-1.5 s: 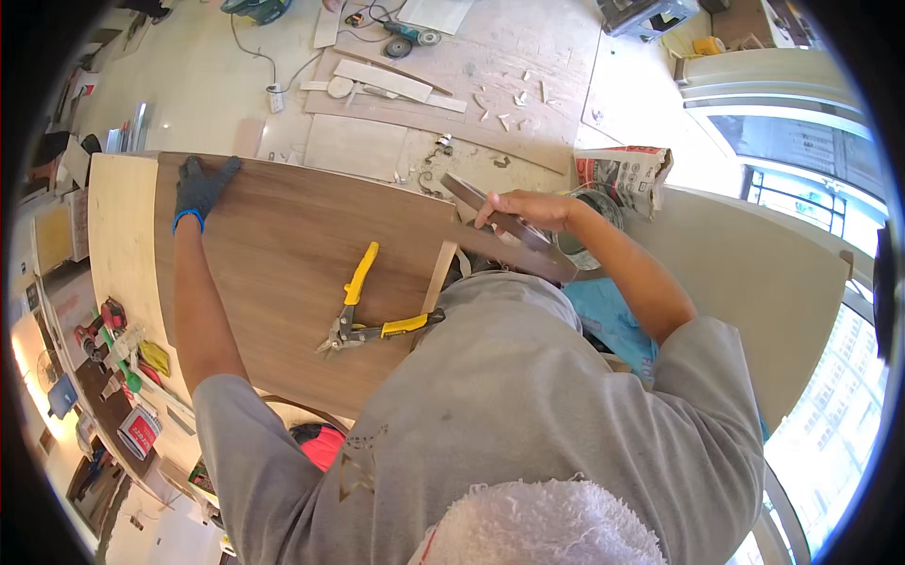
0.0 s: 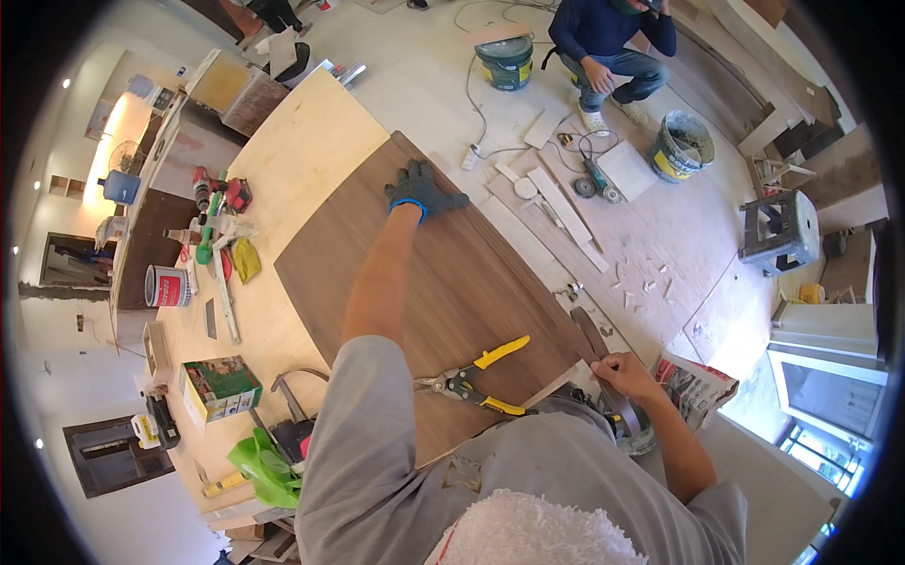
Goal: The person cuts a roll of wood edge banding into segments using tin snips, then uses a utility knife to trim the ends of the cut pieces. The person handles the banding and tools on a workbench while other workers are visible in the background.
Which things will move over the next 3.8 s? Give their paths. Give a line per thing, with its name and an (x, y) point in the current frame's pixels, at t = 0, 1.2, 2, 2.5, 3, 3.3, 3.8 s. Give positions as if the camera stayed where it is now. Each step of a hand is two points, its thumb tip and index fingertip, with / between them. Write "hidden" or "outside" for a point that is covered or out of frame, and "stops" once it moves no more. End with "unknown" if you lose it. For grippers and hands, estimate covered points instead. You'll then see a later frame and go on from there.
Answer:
roll of wood edge banding: (611, 381) (598, 368) (598, 361) stops
right hand: (592, 367)/(596, 380) (587, 355)/(589, 364) (582, 352)/(582, 366) stops

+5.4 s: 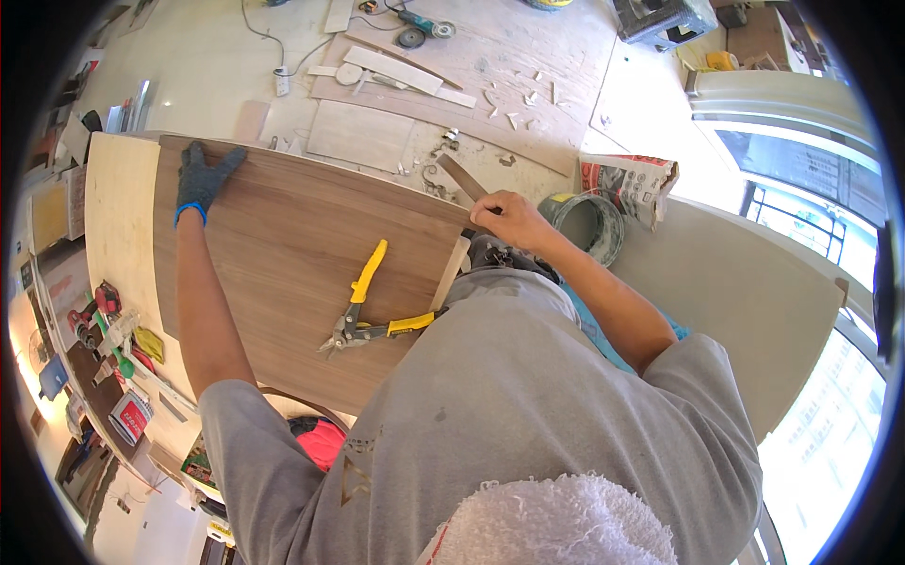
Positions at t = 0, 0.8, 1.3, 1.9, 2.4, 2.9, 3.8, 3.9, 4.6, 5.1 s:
roll of wood edge banding: (481, 201) (491, 157) (300, 182) (210, 283) (222, 282) stops
yellow-handled tin snips: (362, 316) (362, 316) (362, 316) (362, 316) (362, 316) (387, 316) (367, 339) (365, 339) (369, 330) (374, 327)
left hand: (240, 153)/(194, 143) (473, 202)/(455, 194) (328, 305)/(324, 300) (323, 402)/(333, 396) (328, 374)/(344, 367) (291, 377)/(307, 371) (290, 376)/(302, 367) (290, 373)/(303, 365) (297, 366)/(309, 357) (304, 364)/(315, 356)
right hand: (476, 213)/(474, 215) (494, 200)/(485, 194) (334, 251)/(303, 245) (251, 300)/(250, 315) (397, 320)/(333, 290) (420, 332)/(395, 302) (408, 353)/(355, 322) (406, 353)/(355, 322) (405, 348)/(354, 312) (410, 342)/(363, 310)

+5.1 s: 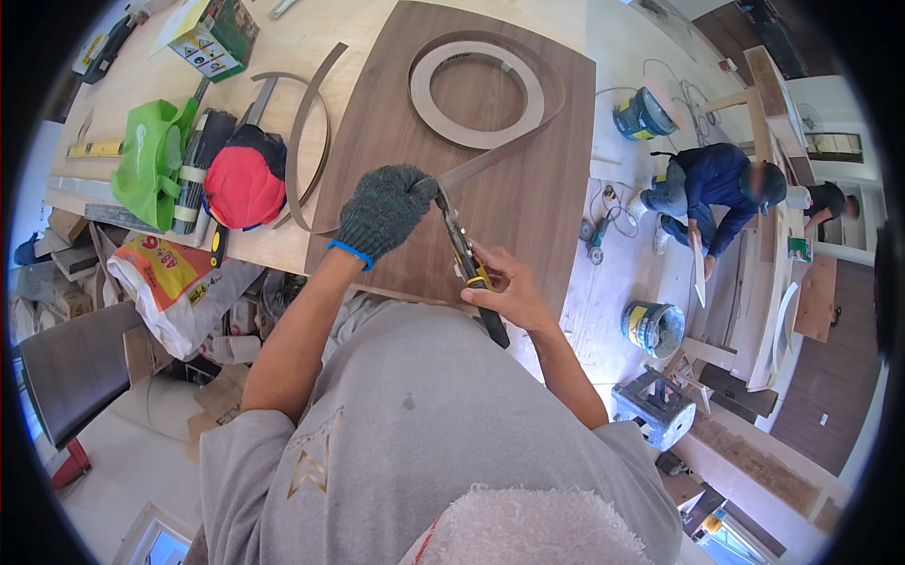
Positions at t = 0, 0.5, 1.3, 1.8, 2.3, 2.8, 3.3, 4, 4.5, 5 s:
cut strip of edge banding: hidden (292, 149) (311, 114) (306, 159) (574, 184) (553, 172) (561, 170) (551, 196) (544, 205) (539, 201)
left hand: (433, 186)/(422, 194) (432, 186)/(422, 199) (391, 157)/(398, 173) unknown
right hand: (463, 298)/(468, 245) (460, 294)/(468, 245) (454, 279)/(480, 224) (371, 266)/(383, 121) (542, 308)/(551, 295) (534, 246)/(546, 230) (528, 270)/(551, 251) (532, 301)/(547, 294) (527, 305)/(544, 316) (528, 303)/(526, 314)

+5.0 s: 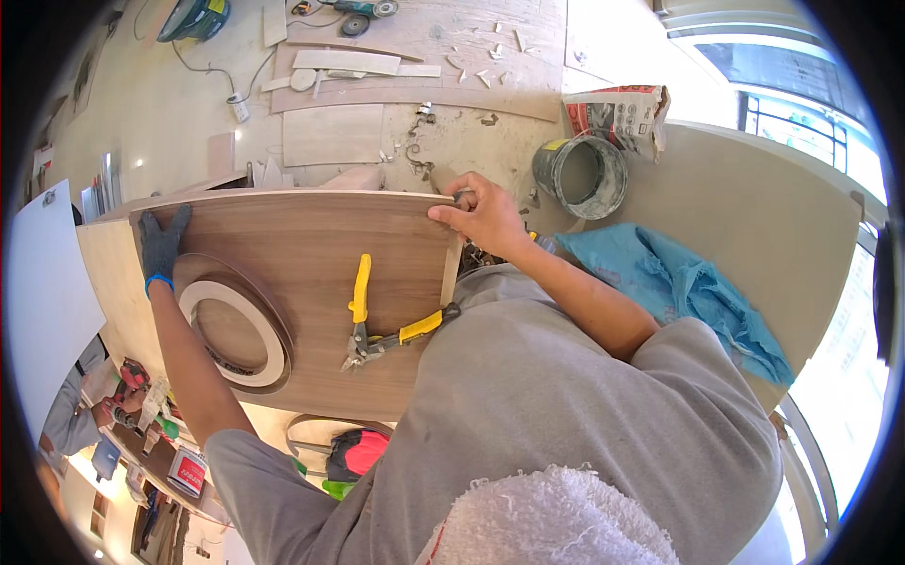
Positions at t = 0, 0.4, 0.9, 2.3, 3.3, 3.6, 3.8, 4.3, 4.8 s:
cut strip of edge banding: (304, 194) (304, 189) (270, 185) (302, 193) (280, 184) (274, 180) (278, 178) (340, 201) (275, 323)
left hand: (183, 210)/(146, 211) (181, 204)/(149, 198) (203, 200)/(155, 209) (182, 208)/(142, 206) unknown
right hand: (432, 215)/(451, 201) (433, 208)/(451, 198) (452, 200)/(464, 191) (433, 212)/(455, 200) (455, 197)/(475, 212) (457, 190)/(475, 202) (453, 186)/(474, 195) (423, 222)/(430, 226) (357, 336)/(350, 332)

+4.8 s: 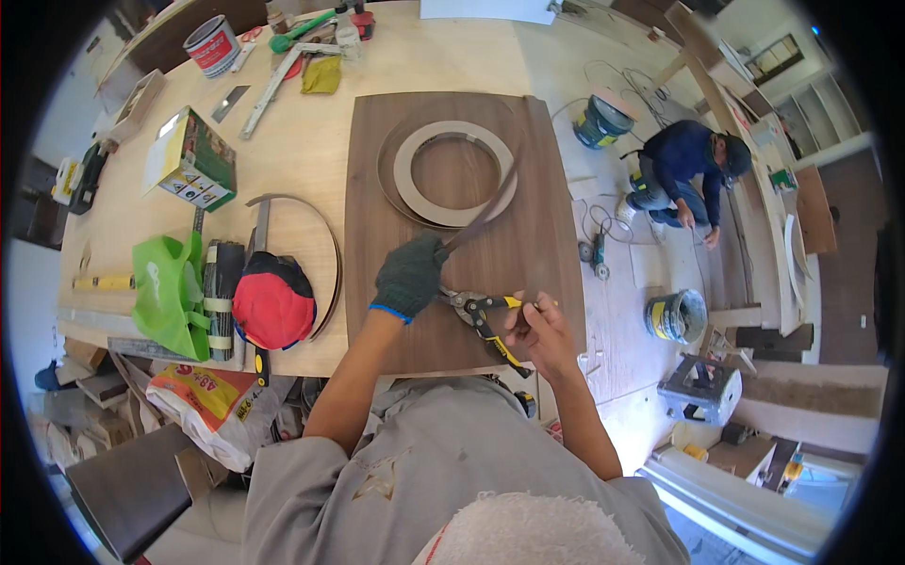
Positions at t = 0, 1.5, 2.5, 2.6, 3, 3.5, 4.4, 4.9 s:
cut strip of edge banding: (532, 240) (477, 184) (470, 169) (474, 172) (464, 182) (451, 185) (451, 182) (428, 185)
left hand: (440, 257)/(435, 247) (421, 279)/(455, 270) (432, 285)/(449, 250) (443, 295)/(452, 263) (444, 298)/(448, 262) (411, 296)/(443, 288) (405, 308)/(421, 283) (399, 323)/(404, 312)
right hand: (525, 307)/(513, 299) (452, 262)/(439, 216) (446, 236)/(432, 184) (446, 234)/(432, 183) (450, 243)/(430, 186) (452, 227)/(422, 186) (436, 191)/(430, 164) (391, 292)/(383, 270)

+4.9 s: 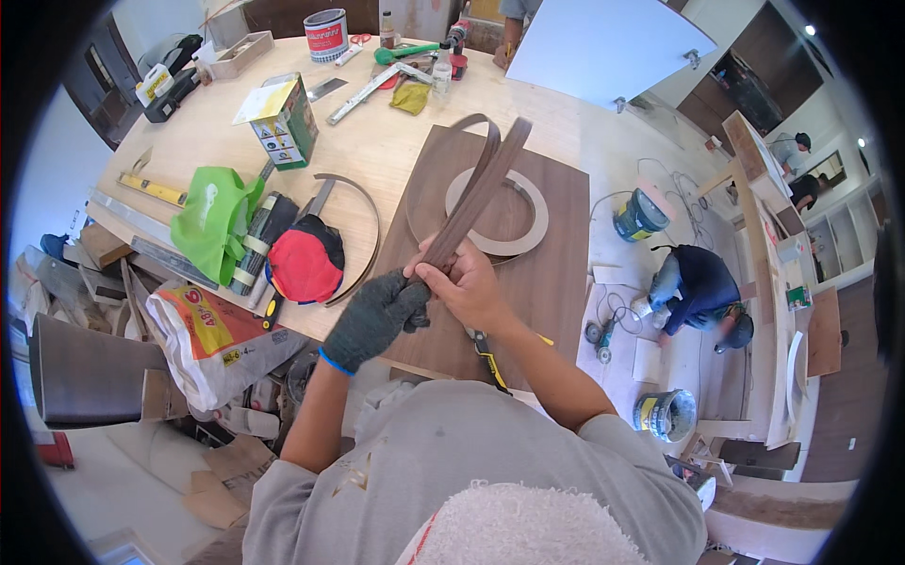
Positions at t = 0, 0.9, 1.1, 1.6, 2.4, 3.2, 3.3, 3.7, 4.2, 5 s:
cut strip of edge banding: (478, 194) (361, 247) (376, 242) (415, 232) (382, 303) (393, 269) (403, 261) (385, 285) (389, 265) (365, 259)
left hand: (419, 294)/(425, 290) (332, 405)/(344, 414) (327, 415)/(337, 424) (320, 410)/(326, 419) (319, 470)/(322, 477) (305, 396)/(313, 386) (314, 402)/(319, 391) (260, 376)/(283, 341) (274, 307)/(281, 305) (136, 395)/(140, 353)
right hand: (422, 264)/(422, 247) (373, 184)/(360, 183) (397, 160)/(386, 155) (457, 156)/(447, 147) (424, 207)/(414, 201) (471, 170)/(467, 161) (481, 163)/(477, 153) (491, 166)/(486, 158) (510, 156)/(505, 145) (486, 187)/(484, 183)

